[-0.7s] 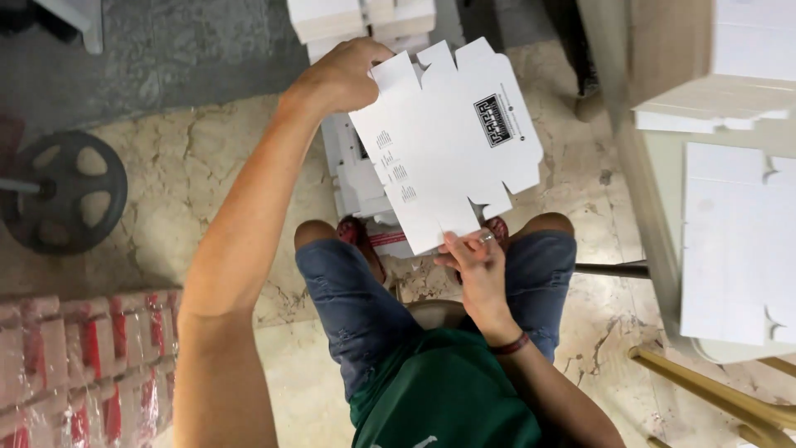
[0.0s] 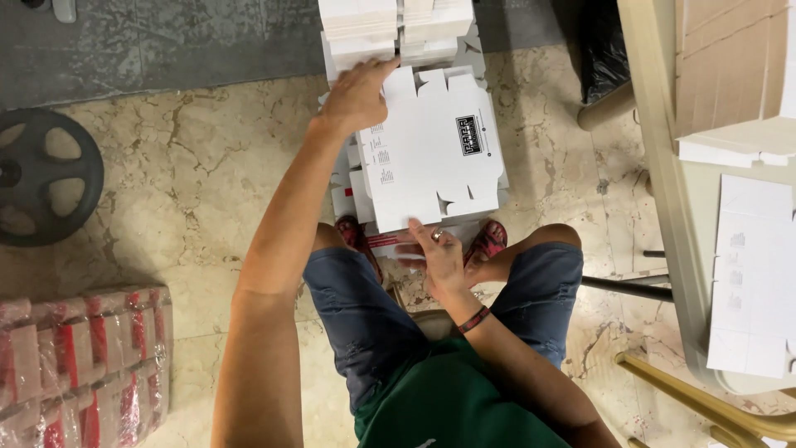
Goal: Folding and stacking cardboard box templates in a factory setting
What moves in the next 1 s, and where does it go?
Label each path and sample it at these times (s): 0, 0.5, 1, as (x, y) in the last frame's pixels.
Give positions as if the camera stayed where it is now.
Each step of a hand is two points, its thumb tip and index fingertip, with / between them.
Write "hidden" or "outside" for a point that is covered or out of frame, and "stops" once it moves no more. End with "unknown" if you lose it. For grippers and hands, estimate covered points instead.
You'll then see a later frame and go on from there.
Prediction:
left hand: (365, 95)/(398, 52) (376, 147)/(359, 150) (382, 159)/(369, 158)
right hand: (413, 220)/(404, 233) (480, 141)/(489, 153) (699, 242)/(694, 198)

